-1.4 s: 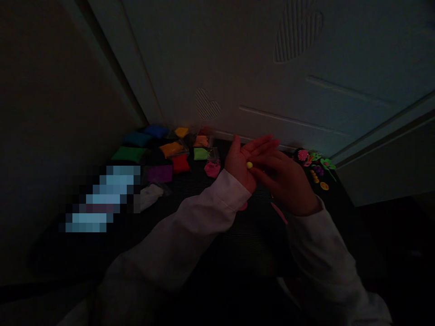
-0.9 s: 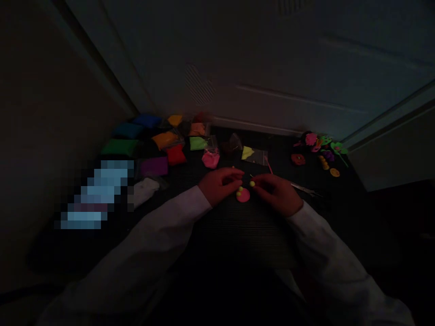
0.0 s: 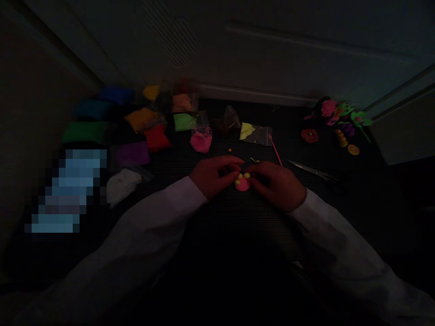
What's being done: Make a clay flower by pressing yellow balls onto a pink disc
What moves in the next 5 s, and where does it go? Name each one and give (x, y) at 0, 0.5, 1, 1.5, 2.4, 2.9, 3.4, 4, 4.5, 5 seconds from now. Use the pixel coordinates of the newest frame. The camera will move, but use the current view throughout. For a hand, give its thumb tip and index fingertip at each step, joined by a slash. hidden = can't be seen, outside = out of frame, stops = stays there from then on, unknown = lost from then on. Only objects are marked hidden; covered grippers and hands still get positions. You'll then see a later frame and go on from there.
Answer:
small yellow clay ball: (247, 176) (247, 176) (247, 176) (247, 176) (247, 176) (247, 176) (247, 176) (247, 176) (246, 176) (241, 160)
pink clay disc with yellow petals: (242, 184) (242, 184) (242, 184) (242, 184) (242, 184) (242, 184) (242, 184) (242, 184) (242, 184) (237, 167)
small clear zip bag: (257, 134) (257, 134) (257, 134) (257, 134) (265, 135) (253, 116) (238, 131) (257, 132) (272, 120) (272, 120)
pale yellow clay lump: (247, 130) (247, 130) (247, 130) (247, 130) (247, 115) (247, 102) (231, 123) (247, 120) (262, 108) (263, 109)
left hand: (239, 175)/(243, 162) (240, 174)/(243, 164) (238, 169)/(240, 161) (236, 156)/(239, 150) (262, 147)/(267, 123) (254, 144)/(248, 125) (248, 146)/(246, 147) (254, 157)/(249, 153) (240, 194)/(246, 152) (237, 176)/(236, 132)
right hand: (252, 182)/(244, 174) (251, 181)/(244, 175) (265, 167)/(259, 157) (260, 165)/(258, 164) (281, 142)/(269, 142) (262, 138)/(260, 141) (255, 149)/(256, 152) (275, 144)/(263, 131) (291, 134)/(281, 120) (290, 134)/(282, 122)

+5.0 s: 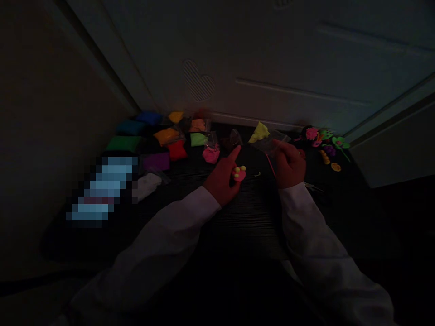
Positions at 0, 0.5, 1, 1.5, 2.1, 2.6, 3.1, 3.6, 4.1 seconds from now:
small clear zip bag: (266, 140) (265, 141) (264, 141) (260, 150) (244, 164) (244, 157) (250, 150) (247, 155) (244, 159)
pale yellow clay lump: (259, 133) (258, 134) (257, 133) (252, 146) (234, 161) (237, 152) (251, 143) (245, 150) (242, 156)
left hand: (239, 182)/(240, 148) (238, 177)/(247, 150) (241, 180)/(243, 150) (241, 186)/(237, 157) (232, 162)/(229, 150) (235, 164)/(227, 156) (246, 160)/(245, 155) (247, 158)/(246, 154) (244, 158)/(246, 163)
right hand: (280, 151)/(273, 142) (278, 151)/(271, 143) (277, 152)/(271, 143) (267, 155)/(264, 145) (250, 169)/(247, 155) (252, 166)/(247, 153) (251, 168)/(246, 163) (254, 162)/(251, 152) (252, 165)/(245, 153)

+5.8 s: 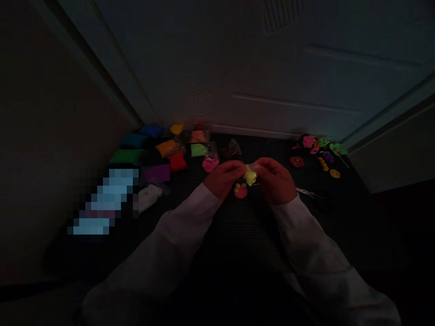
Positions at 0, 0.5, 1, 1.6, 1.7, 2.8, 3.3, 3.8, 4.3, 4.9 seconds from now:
small clear zip bag: (250, 173) (251, 179) (255, 184) (249, 174) (250, 174) (249, 174) (248, 159) (247, 163) (242, 166) (237, 165)
pale yellow clay lump: (250, 177) (251, 187) (259, 193) (250, 173) (250, 173) (253, 177) (260, 154) (258, 162) (250, 169) (252, 170)
left hand: (247, 169)/(244, 169) (245, 170)/(244, 172) (252, 191)/(253, 188) (243, 168)/(243, 169) (243, 168)/(242, 170) (242, 170)/(249, 169) (224, 158)/(255, 156) (241, 164)/(252, 160) (234, 161)/(239, 166) (230, 159)/(236, 165)
right hand: (255, 167)/(255, 164) (255, 170)/(254, 167) (253, 174)/(254, 170) (250, 173)/(250, 170) (250, 173)/(250, 170) (253, 168)/(246, 166) (249, 175)/(250, 165) (241, 183)/(236, 176) (250, 173)/(247, 163) (245, 175)/(248, 170)

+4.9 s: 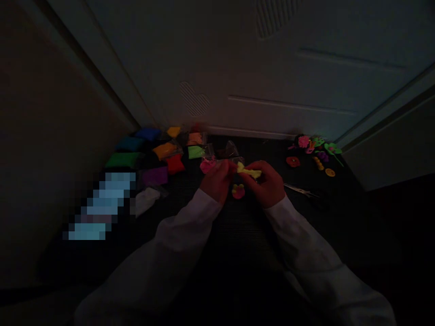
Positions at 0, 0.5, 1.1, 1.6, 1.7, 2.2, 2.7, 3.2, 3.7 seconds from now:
small clear zip bag: (235, 167) (231, 165) (232, 169) (234, 169) (234, 170) (241, 174) (233, 168) (226, 162) (222, 157)
pale yellow clay lump: (249, 171) (248, 170) (246, 176) (244, 182) (246, 183) (255, 191) (250, 189) (261, 180) (257, 180)
left hand: (227, 160)/(233, 167) (238, 169)/(232, 170) (231, 166)/(230, 165) (236, 166)/(239, 173) (239, 168)/(241, 173) (240, 169)/(242, 174) (230, 163)/(235, 172) (221, 156)/(225, 159) (215, 155)/(220, 157)
right hand: (243, 176)/(246, 171) (245, 173)/(247, 168) (238, 181)/(242, 169) (243, 175)/(244, 167) (244, 173)/(245, 170) (249, 172)/(251, 176) (247, 183)/(249, 170) (258, 170)/(257, 167) (255, 180)/(257, 176)

